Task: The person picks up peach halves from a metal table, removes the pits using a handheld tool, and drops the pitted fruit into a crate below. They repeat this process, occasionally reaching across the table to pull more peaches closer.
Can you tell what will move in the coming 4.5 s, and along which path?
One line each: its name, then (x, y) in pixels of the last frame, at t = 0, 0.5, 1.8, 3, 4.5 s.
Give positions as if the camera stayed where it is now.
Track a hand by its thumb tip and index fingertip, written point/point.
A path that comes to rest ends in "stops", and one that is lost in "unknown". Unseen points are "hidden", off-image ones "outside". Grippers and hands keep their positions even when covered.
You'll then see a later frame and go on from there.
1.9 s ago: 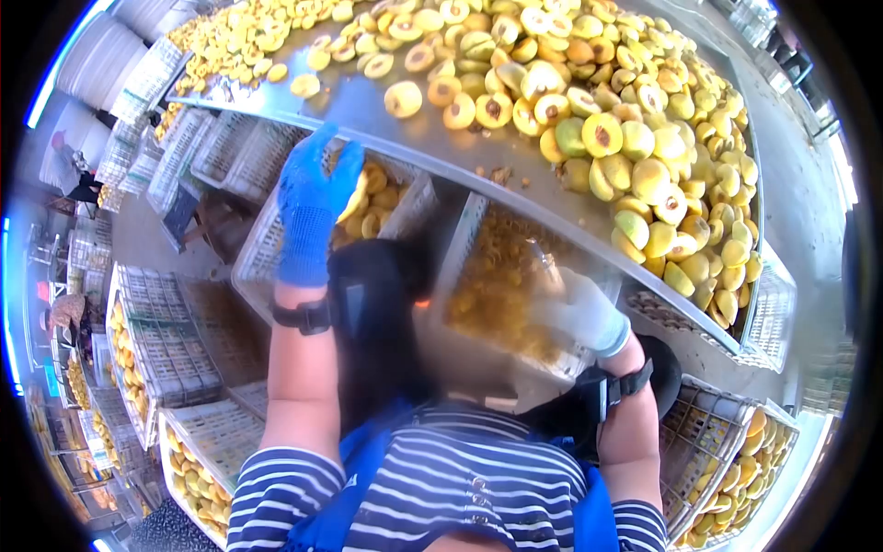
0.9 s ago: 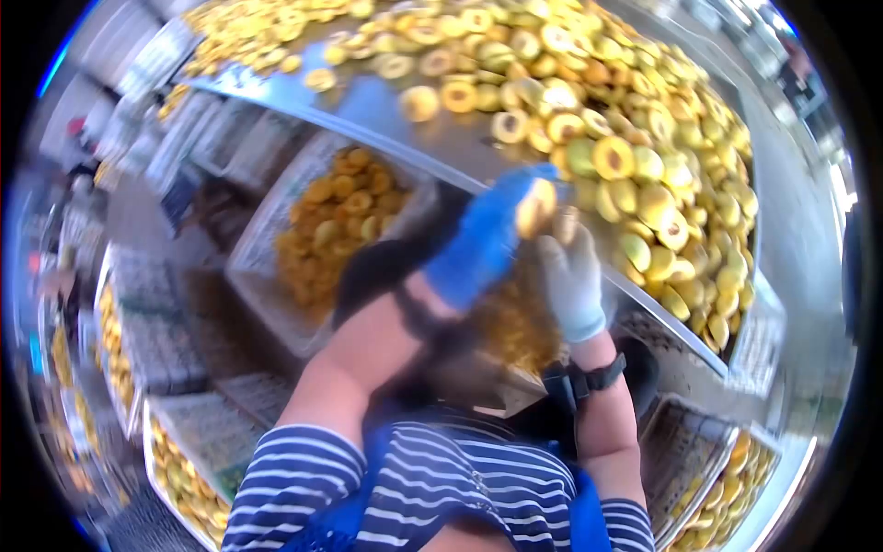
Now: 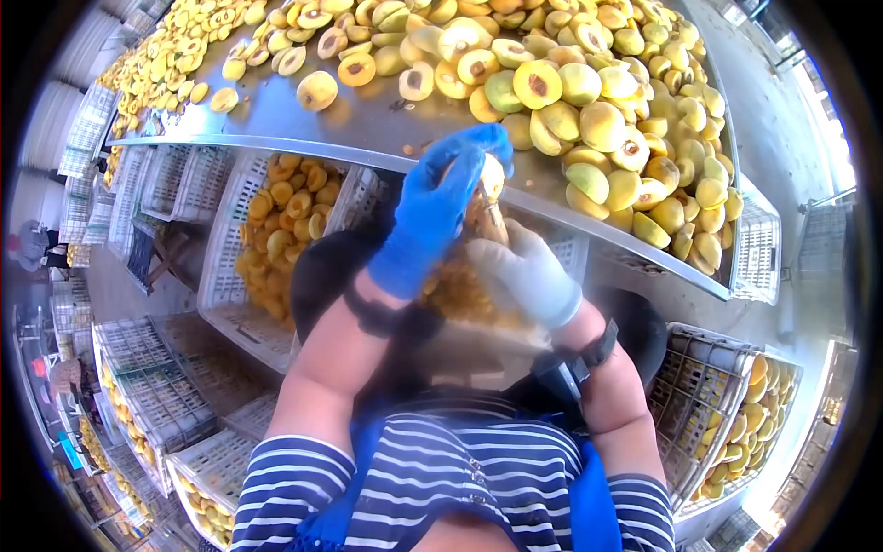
wooden-handled pitting tool: (487, 218) (497, 244) (517, 199) (504, 202) (502, 250)
yellow peach half: (484, 177) (428, 176) hidden hidden hidden
yellow peach half: (417, 81) (417, 81) (474, 179) (480, 168) (412, 187)
left hand: (473, 150)/(495, 123) (406, 126)/(437, 102) (465, 138)/(486, 113) (482, 159)/(487, 137) (405, 171)/(422, 129)
right hand: (474, 237)/(475, 244) (501, 277)/(490, 275) (492, 225)/(516, 196) (496, 229)/(507, 205) (497, 302)/(498, 288)

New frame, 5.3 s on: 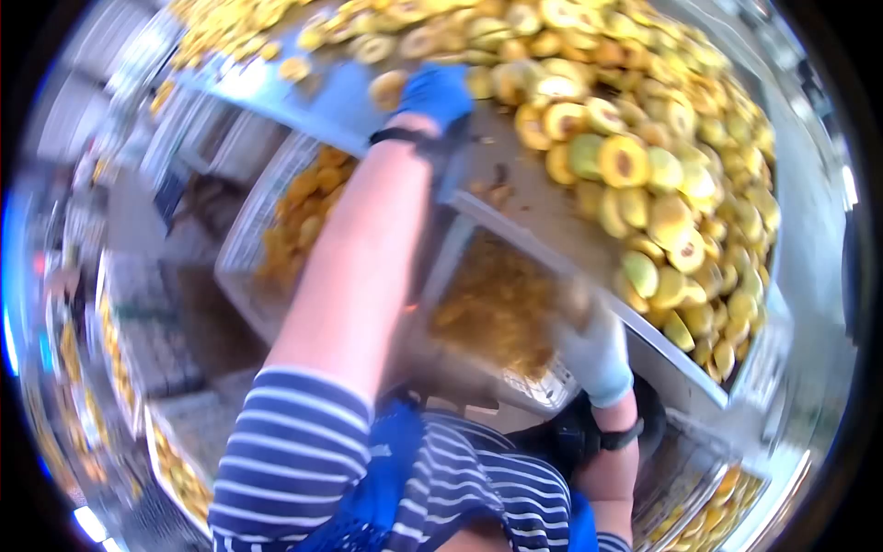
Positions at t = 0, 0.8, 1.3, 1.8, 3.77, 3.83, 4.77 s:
wooden-handled pitting tool: (575, 299) (622, 265) (583, 289) hidden hidden (610, 308) (506, 253)
yellow peach half: hidden (563, 257) (592, 253) hidden hidden hidden hidden
yellow peach half: (622, 161) (622, 161) (622, 161) (622, 161) hidden (554, 179) (507, 206)
left hand: (463, 88)/(460, 69) (579, 287)/(602, 246) (592, 226)/(612, 217) (597, 223)/(599, 242) (559, 170)/(571, 161) (588, 185)/(598, 160) (486, 151)/(534, 175)
right hand: (549, 315)/(568, 303) (586, 273)/(618, 263) (557, 301)/(571, 297) (542, 336)/(536, 322) (602, 346)/(603, 328) (593, 327)/(599, 309) (479, 279)/(491, 258)

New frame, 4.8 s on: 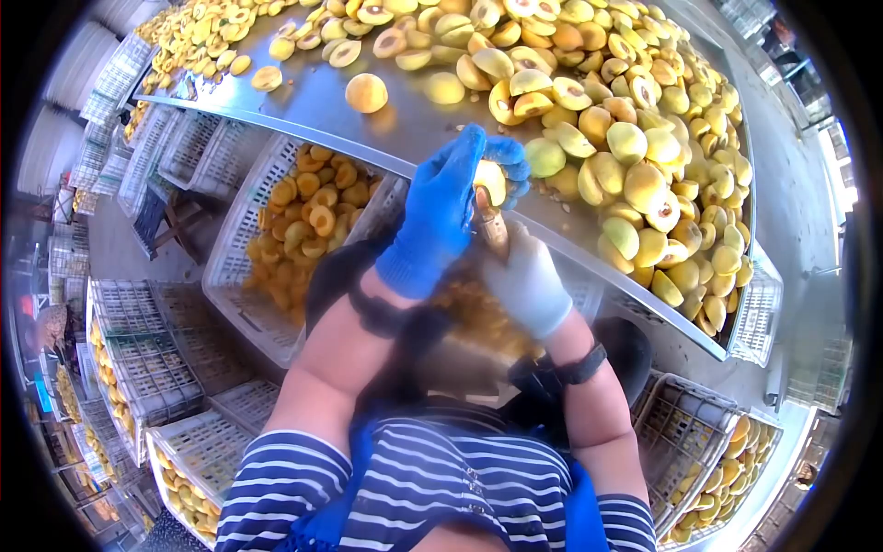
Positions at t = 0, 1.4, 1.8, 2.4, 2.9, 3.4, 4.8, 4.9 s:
wooden-handled pitting tool: (491, 225) (547, 253) (570, 244) (552, 244) (553, 255) (542, 261) (576, 259) (579, 257)
yellow peach half: hidden (510, 162) (558, 212) (557, 203) (561, 212) (562, 223) hidden hidden
greenish peach half: (544, 156) (544, 156) (544, 156) (544, 156) (544, 156) (544, 156) (573, 202) (576, 215)
left hand: (464, 128)/(510, 147) (511, 154)/(520, 118) (553, 177)/(579, 173) (552, 163)/(574, 169) (560, 179)/(570, 173) (568, 186)/(581, 184) (561, 144)/(596, 159) (563, 152)/(600, 170)
right hand: (468, 252)/(477, 232) (525, 277)/(552, 256) (545, 262)/(571, 251) (523, 261)/(531, 249) (526, 274)/(522, 268) (510, 273)/(511, 275) (552, 283)/(575, 261) (552, 278)/(578, 258)

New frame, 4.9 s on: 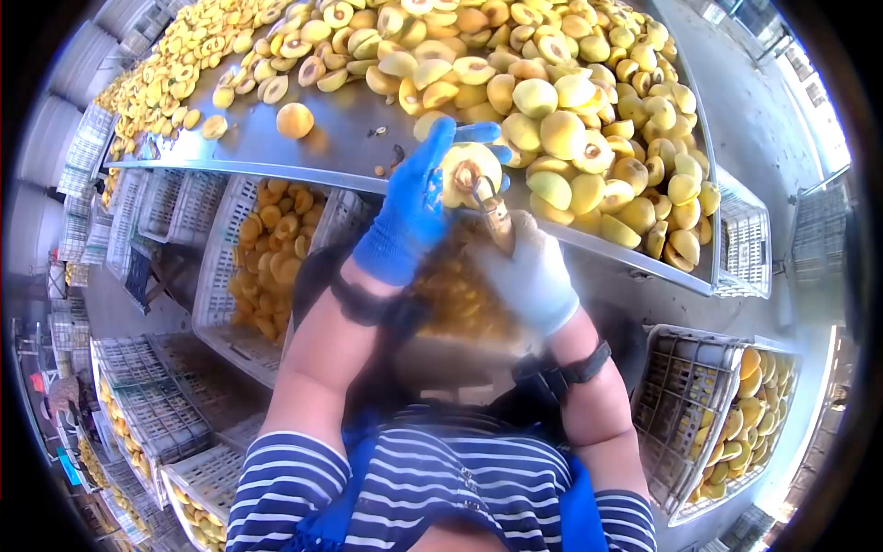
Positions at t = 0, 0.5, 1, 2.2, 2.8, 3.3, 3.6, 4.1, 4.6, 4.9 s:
wooden-handled pitting tool: (495, 217) (471, 216) (459, 228) (452, 248) (495, 294) (500, 264) (505, 237) (484, 272) (478, 247) (484, 260)
greenish peach half: (469, 174) (462, 178) (458, 186) (462, 212) hidden hidden hidden hidden hidden hidden
yellow peach half: (429, 127) (429, 127) (429, 127) (429, 127) (429, 127) (427, 127) (444, 164) (459, 208) (447, 183) (451, 206)
left hand: (437, 120)/(490, 127) (439, 132)/(473, 151) (436, 141)/(468, 145) (461, 177)/(493, 177) (372, 139)/(352, 116) (426, 105)/(438, 105) (430, 122)/(467, 118) (476, 206)/(481, 184) (471, 181)/(478, 169) (479, 224)/(480, 191)
right hand: (471, 243)/(496, 218) (465, 236)/(481, 223) (433, 255)/(438, 249) (437, 283)/(439, 282) (502, 325)/(506, 312) (541, 329)/(543, 326) (490, 267)/(506, 233) (497, 297)/(504, 277) (471, 268)/(486, 244) (486, 278)/(502, 264)

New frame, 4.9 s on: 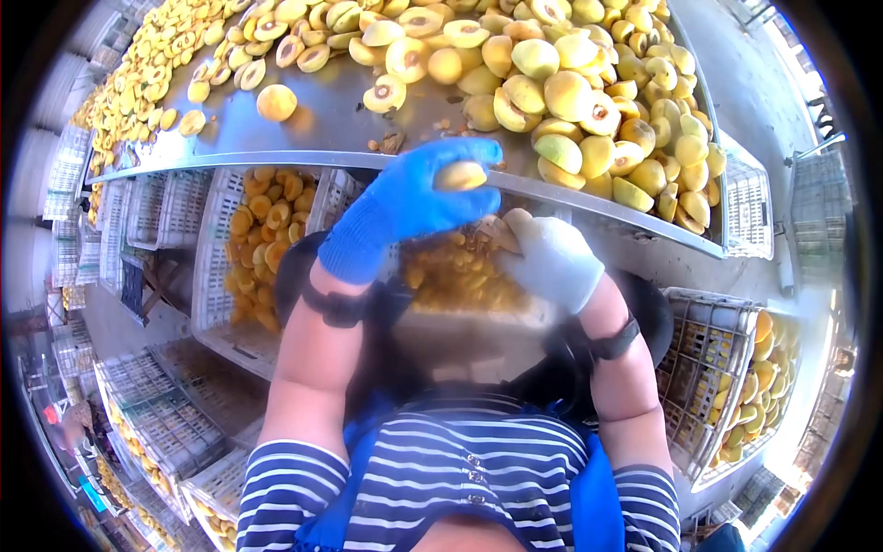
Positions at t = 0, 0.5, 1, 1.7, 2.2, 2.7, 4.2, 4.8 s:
wooden-handled pitting tool: (495, 232) (492, 197) (476, 203) (511, 161) (480, 176) (467, 190) (521, 217) (538, 158)
yellow peach half: (459, 177) (460, 165) (460, 165) (466, 164) (441, 147) (457, 147) hidden hidden
yellow peach half: (385, 94) (385, 94) (385, 94) (385, 94) (385, 94) (385, 94) (385, 94) (441, 113)
left hand: (492, 194)/(488, 159) (454, 122)/(488, 120) (447, 115)/(477, 136) (468, 139)/(488, 102) (400, 95)/(456, 93) (419, 94)/(467, 99) (329, 187)/(311, 153) (452, 129)/(459, 83)
right hand: (499, 251)/(515, 235) (483, 219)/(506, 205) (469, 227)/(489, 217) (480, 176)/(502, 145) (459, 198)/(479, 190) (444, 214)/(446, 214) (511, 227)/(524, 197) (520, 185)/(544, 179)

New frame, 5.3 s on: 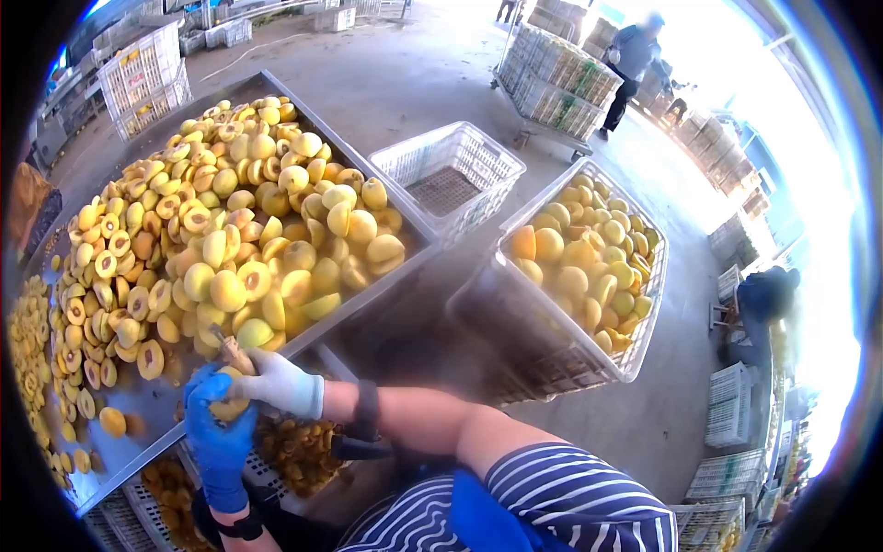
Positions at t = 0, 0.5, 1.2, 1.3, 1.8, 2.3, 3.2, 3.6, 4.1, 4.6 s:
wooden-handled pitting tool: (236, 357) (225, 383) (226, 404) (229, 406) (223, 419) (233, 429) hidden hidden (226, 374) (225, 406)
yellow peach half: (229, 396) (197, 396) (197, 399) (196, 402) (197, 401) (220, 408) hidden hidden hidden hidden
yellow peach half: (150, 359) (150, 359) (150, 359) (150, 359) (150, 359) (150, 359) (150, 359) (153, 356) (198, 405) (187, 411)
left hand: (248, 406)/(222, 371) (157, 384)/(181, 355) (157, 387)/(182, 367) (158, 386)/(184, 369) (171, 393)/(182, 370) (196, 379)/(218, 385) (130, 448)/(117, 438) (163, 360)/(148, 345) (179, 402)/(167, 362) (150, 397)/(175, 369)
right hand: (225, 387)/(228, 370) (226, 408)/(230, 378) (233, 422)/(237, 403) (237, 425)/(243, 408) (232, 444)/(236, 439) (244, 461)/(246, 452) (326, 435)/(319, 418) (334, 422)/(334, 405) (207, 397)/(212, 385) (228, 417)/(226, 397)

